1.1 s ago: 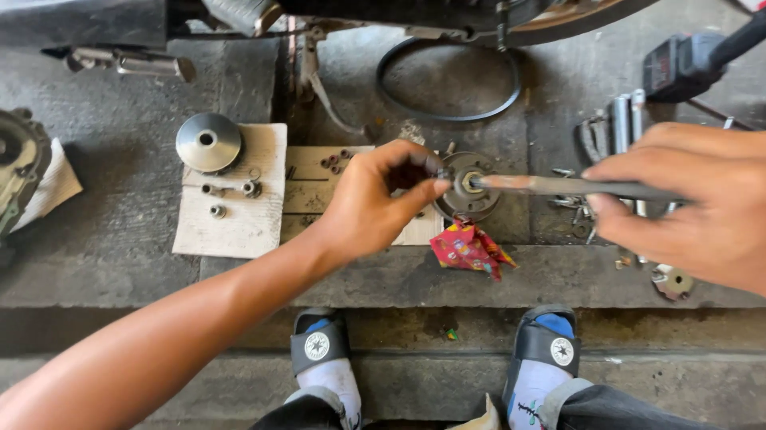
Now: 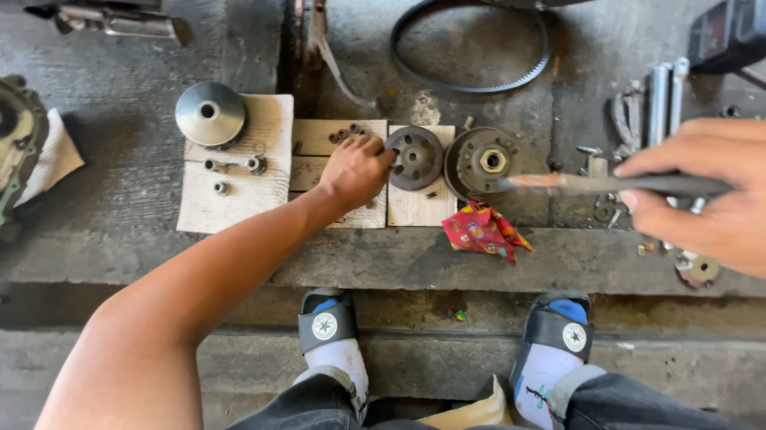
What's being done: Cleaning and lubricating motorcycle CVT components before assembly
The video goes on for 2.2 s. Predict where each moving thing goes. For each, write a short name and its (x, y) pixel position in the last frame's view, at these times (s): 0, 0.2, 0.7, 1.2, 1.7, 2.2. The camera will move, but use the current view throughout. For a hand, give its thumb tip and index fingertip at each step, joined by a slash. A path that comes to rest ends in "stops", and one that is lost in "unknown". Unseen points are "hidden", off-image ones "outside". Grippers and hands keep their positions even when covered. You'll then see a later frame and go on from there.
thin gray-handled brush: (610, 184) (594, 187) (604, 185) (596, 220) (580, 223) (577, 213)
small metal guide pin: (431, 193) (435, 195) (451, 199) (478, 207) (478, 214) (475, 203)
left hand: (392, 165)/(392, 153) (402, 196)/(410, 191) (420, 196)/(420, 189) (459, 223)/(461, 201) (466, 222)/(469, 198) (464, 216)/(469, 189)
right hand: (636, 201)/(626, 170) (624, 193)/(615, 171) (637, 199)/(624, 176) (633, 235)/(623, 212) (642, 229)/(634, 218) (645, 219)/(634, 208)

